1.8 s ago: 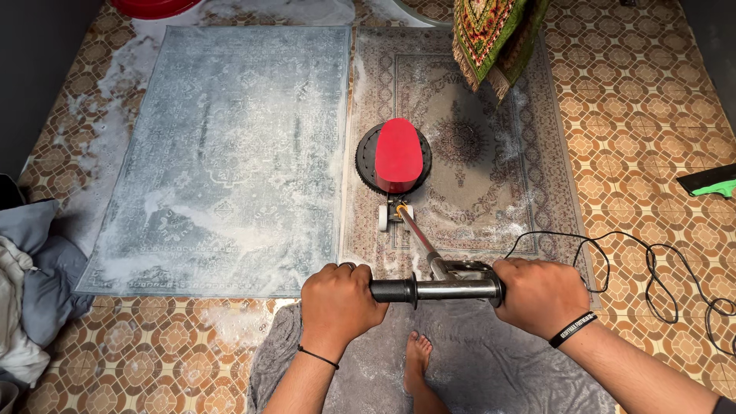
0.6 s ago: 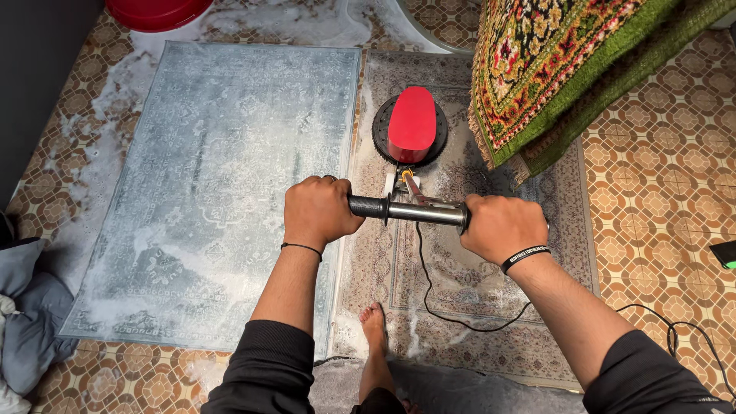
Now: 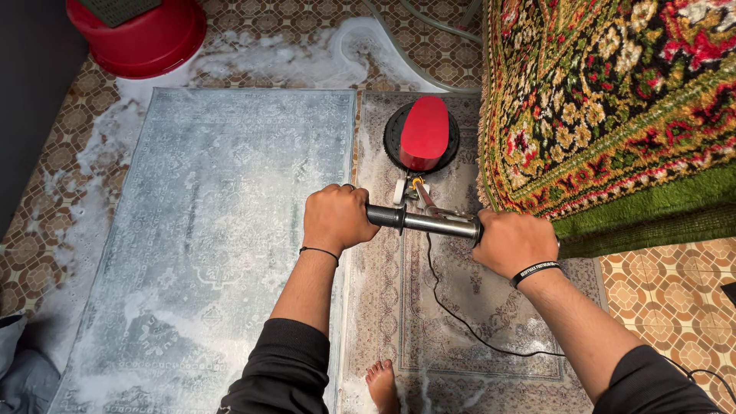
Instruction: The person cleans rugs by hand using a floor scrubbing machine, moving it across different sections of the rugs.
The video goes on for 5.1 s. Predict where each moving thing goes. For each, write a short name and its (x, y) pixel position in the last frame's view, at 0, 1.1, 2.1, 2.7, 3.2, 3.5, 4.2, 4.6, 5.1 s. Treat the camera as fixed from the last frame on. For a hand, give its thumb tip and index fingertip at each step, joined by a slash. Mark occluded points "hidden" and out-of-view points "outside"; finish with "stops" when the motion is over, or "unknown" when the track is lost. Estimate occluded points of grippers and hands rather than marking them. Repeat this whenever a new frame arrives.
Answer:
red and black floor scrubbing machine: (423, 139) (438, 69) (432, 79) (409, 167) (418, 215) (417, 261) outside outside outside
left hand: (371, 216)/(358, 210) (406, 116)/(398, 109) (406, 139)/(393, 128) (403, 242)/(396, 231) (385, 350)/(377, 340) outside outside outside outside
right hand: (484, 237)/(488, 230) (505, 137)/(511, 132) (511, 147)/(513, 138) (518, 236)/(519, 227) (516, 366)/(522, 362) outside outside outside outside

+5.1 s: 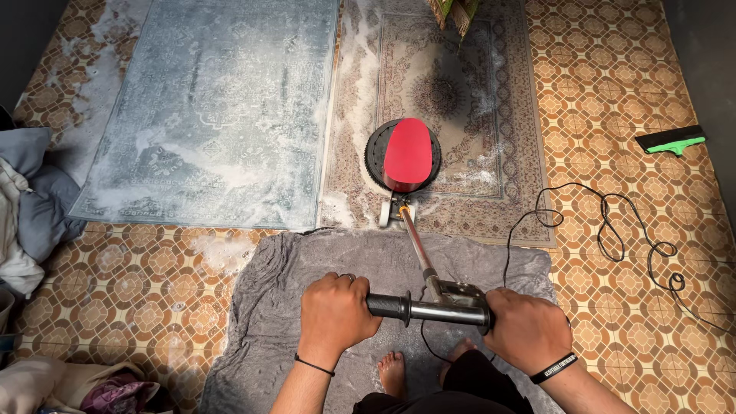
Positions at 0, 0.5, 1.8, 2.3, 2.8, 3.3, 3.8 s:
red and black floor scrubbing machine: (406, 159) (416, 149) (480, 20) outside (470, 52) (474, 126) (476, 157)
left hand: (373, 303)/(358, 301) (353, 270)/(338, 267) (416, 79)/(403, 75) (428, 70)/(417, 63) (440, 126)/(428, 118) (437, 233)/(426, 227) (371, 251)/(358, 244)
right hand: (485, 319)/(496, 309) (475, 300)/(478, 286) (514, 86)/(511, 84) (524, 57)/(520, 59) (536, 122)/(535, 120) (553, 245)/(553, 243) (479, 305)/(487, 293)

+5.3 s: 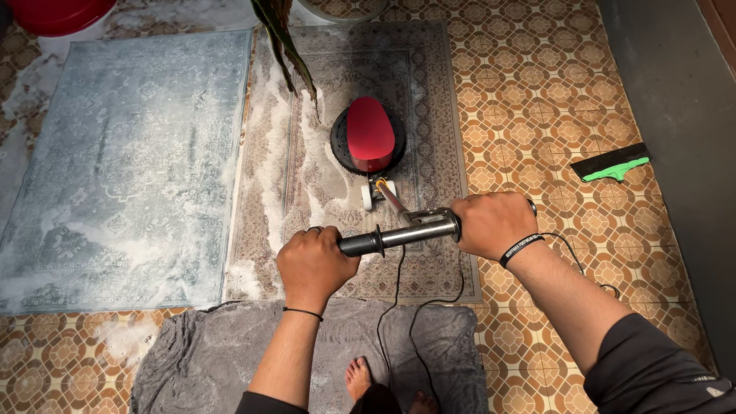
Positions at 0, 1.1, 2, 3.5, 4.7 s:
red and black floor scrubbing machine: (370, 138) (349, 13) outside outside outside
left hand: (349, 246)/(332, 249) (336, 98)/(324, 102) (293, 15)/(280, 18) outside (312, 25)/(302, 22)
right hand: (462, 223)/(468, 222) (429, 76)/(435, 77) outside outside (392, 7)/(394, 9)

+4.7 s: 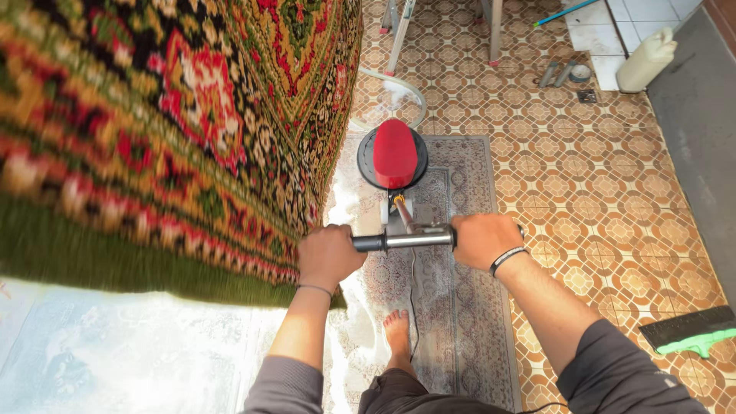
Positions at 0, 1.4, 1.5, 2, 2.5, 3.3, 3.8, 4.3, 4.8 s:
red and black floor scrubbing machine: (393, 158) outside outside outside outside outside outside outside (554, 339)
left hand: (361, 251)/(348, 243) outside outside outside outside outside outside outside outside
right hand: (461, 239)/(462, 236) outside outside outside outside outside outside outside outside

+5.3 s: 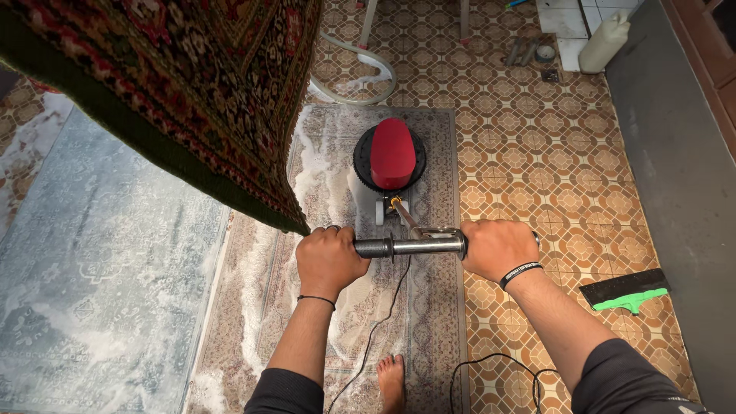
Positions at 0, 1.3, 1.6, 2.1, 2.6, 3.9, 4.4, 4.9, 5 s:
red and black floor scrubbing machine: (391, 158) (366, 26) (369, 20) (381, 15) (391, 12) (382, 92) (382, 173) (414, 275) (429, 295)
left hand: (359, 248)/(345, 249) (310, 98)/(297, 98) (302, 96)/(290, 94) (298, 74)/(287, 69) (359, 68)/(351, 61) (366, 176)/(359, 168) (364, 261)/(355, 252) (374, 406)/(361, 401) outside/(367, 413)
right hand: (467, 238)/(475, 244) (396, 98)/(400, 99) (388, 98)/(391, 101) (378, 98)/(382, 98) (439, 86)/(447, 88) (469, 168)/(477, 171) (479, 270)/(485, 267) outside outside

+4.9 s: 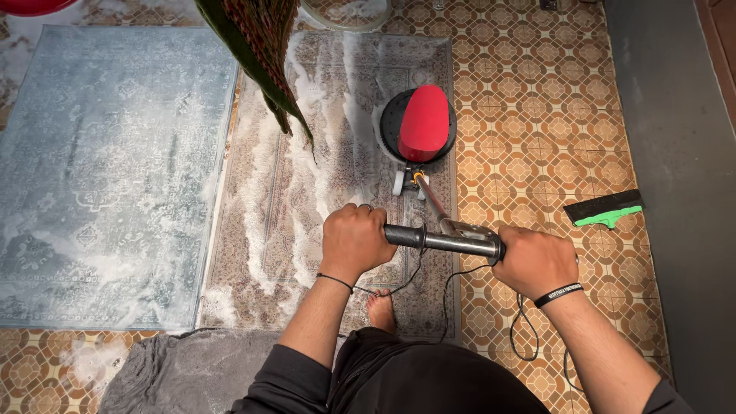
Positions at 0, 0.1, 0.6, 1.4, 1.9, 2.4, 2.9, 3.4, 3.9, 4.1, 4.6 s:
red and black floor scrubbing machine: (422, 128) (434, 143) (464, 215) (437, 389) (414, 410) (452, 380) (494, 277) (486, 208) (467, 116) (456, 87) (446, 23)
left hand: (387, 235)/(376, 230) (390, 245)/(380, 241) (414, 319)/(401, 312) outside outside outside (390, 394)/(377, 396) (416, 296)/(402, 297) (399, 210)/(384, 215) (399, 176)/(385, 177) (396, 110)/(383, 107)
right hand: (498, 248)/(509, 253) (506, 264)/(515, 267) (540, 328)/(540, 320) outside outside outside outside (542, 305)/(551, 308) (512, 225)/(525, 226) (507, 185)/(517, 187) (496, 111)/(505, 115)

